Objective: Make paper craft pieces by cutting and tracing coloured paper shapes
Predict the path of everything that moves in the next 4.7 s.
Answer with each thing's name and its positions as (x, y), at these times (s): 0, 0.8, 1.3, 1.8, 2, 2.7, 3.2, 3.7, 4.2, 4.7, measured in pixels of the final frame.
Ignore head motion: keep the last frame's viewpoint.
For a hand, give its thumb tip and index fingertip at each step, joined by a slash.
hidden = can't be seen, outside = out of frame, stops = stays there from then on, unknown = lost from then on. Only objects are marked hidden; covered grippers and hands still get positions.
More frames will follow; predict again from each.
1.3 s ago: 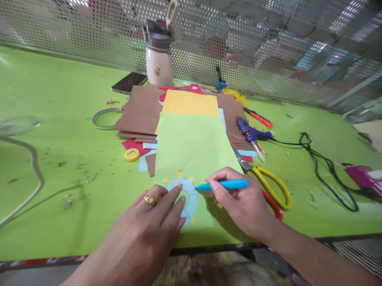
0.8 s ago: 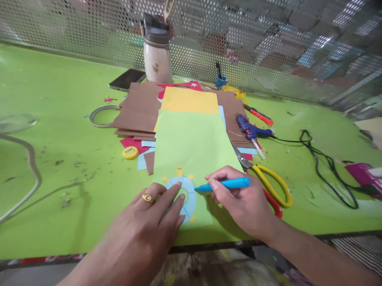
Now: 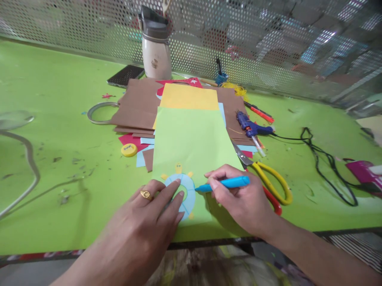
blue marker pen: (223, 184) (227, 183) (228, 190) (228, 189) (226, 190) (227, 192) (228, 196) (229, 200) (231, 201) (227, 210)
right hand: (209, 183)/(208, 186) (214, 181)/(211, 186) (214, 189)/(213, 194) (214, 187)/(211, 190) (212, 188)/(211, 191) (213, 191)/(211, 193) (215, 195)/(215, 201) (213, 198)/(216, 208) (214, 199)/(217, 209) (211, 207)/(213, 218)

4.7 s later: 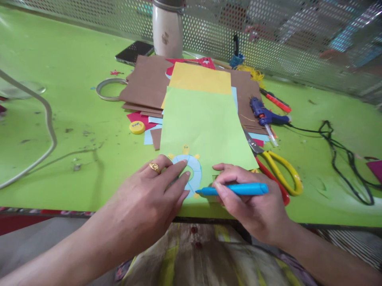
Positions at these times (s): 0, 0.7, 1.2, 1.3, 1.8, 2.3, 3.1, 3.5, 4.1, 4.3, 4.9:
blue marker pen: (233, 190) (234, 187) (234, 183) (234, 182) (236, 177) (236, 180) (241, 175) (229, 195) (210, 198) (207, 197) (206, 198)
left hand: (189, 188)/(194, 182) (188, 189)/(193, 184) (185, 188)/(193, 182) (186, 187)/(192, 181) (186, 188)/(193, 182) (187, 189)/(192, 182) (185, 188)/(193, 180) (181, 189)/(189, 184) (172, 185)/(191, 185) (173, 187)/(193, 185) (175, 186)/(188, 187)
right hand: (216, 186)/(218, 196) (217, 184)/(220, 194) (217, 179)/(220, 190) (217, 179)/(220, 188) (218, 175)/(216, 176) (219, 177)/(219, 184) (225, 169)/(223, 175) (213, 193)/(213, 201) (194, 199)/(194, 206) (191, 198)/(191, 204) (191, 197)/(190, 204)

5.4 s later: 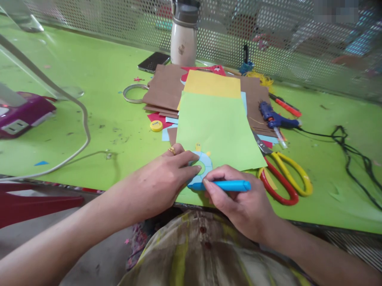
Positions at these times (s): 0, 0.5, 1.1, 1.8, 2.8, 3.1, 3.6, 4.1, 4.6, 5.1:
blue marker pen: (220, 186) (222, 185) (230, 188) (222, 194) (233, 198) (236, 197) (241, 195) (243, 193) (263, 183) (222, 175)
right hand: (206, 185)/(205, 191) (208, 186)/(209, 193) (216, 188)/(214, 193) (208, 194)/(206, 196) (216, 196)/(217, 201) (220, 194)/(218, 198) (224, 193)/(223, 196) (225, 190)/(224, 195) (244, 177)/(241, 181) (216, 181)/(200, 170)

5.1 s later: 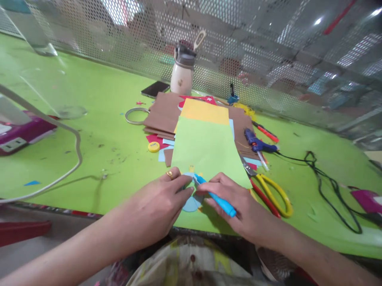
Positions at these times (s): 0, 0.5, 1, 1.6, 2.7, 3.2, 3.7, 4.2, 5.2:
blue marker pen: (215, 195) (216, 194) (216, 194) (201, 172) (187, 178) (187, 178) (184, 173) (185, 168) (185, 169)
left hand: (183, 197)/(196, 194) (199, 229)/(200, 211) (211, 235)/(204, 209) (209, 226)/(210, 212) (218, 224)/(218, 206) (217, 223)/(213, 200) (210, 224)/(211, 202) (210, 223)/(208, 204) (211, 224)/(209, 205)
right hand: (210, 201)/(195, 191) (210, 201)/(196, 193) (211, 204)/(195, 193) (191, 176)/(192, 182) (180, 185)/(180, 190) (179, 187)/(180, 190) (175, 181)/(179, 185) (178, 175)/(182, 178) (179, 175)/(182, 178)

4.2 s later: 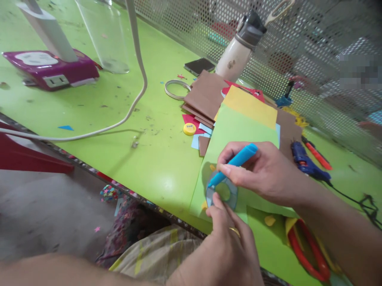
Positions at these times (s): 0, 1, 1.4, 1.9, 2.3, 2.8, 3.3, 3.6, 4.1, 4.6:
blue marker pen: (233, 165) (232, 166) (232, 167) (234, 161) (233, 163) (233, 159) (235, 157) (234, 158) (236, 155) (238, 152)
left hand: (237, 238)/(237, 215) (239, 241)/(238, 216) (240, 240)/(239, 218) (233, 241)/(237, 219) (229, 241)/(237, 218) (231, 245)/(236, 219) (226, 245)/(233, 218) (226, 243)/(232, 218) (229, 242)/(233, 218) (225, 241)/(232, 218)
right hand: (220, 170)/(227, 176) (221, 171)/(225, 176) (221, 172)/(225, 174) (223, 166)/(229, 167) (222, 166)/(228, 169) (225, 165)/(229, 165) (226, 162)/(233, 163) (225, 163)/(230, 164) (226, 157)/(232, 159) (228, 154)/(233, 155)

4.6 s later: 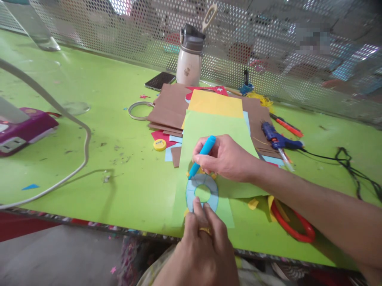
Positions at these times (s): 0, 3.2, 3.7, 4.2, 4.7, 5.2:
blue marker pen: (202, 157) (213, 153) (214, 153) (241, 140) (240, 176) (233, 180)
right hand: (195, 162)/(199, 161) (208, 157)/(211, 158) (208, 157)/(212, 159) (229, 144)/(227, 149) (232, 182)/(219, 178) (230, 190)/(217, 188)

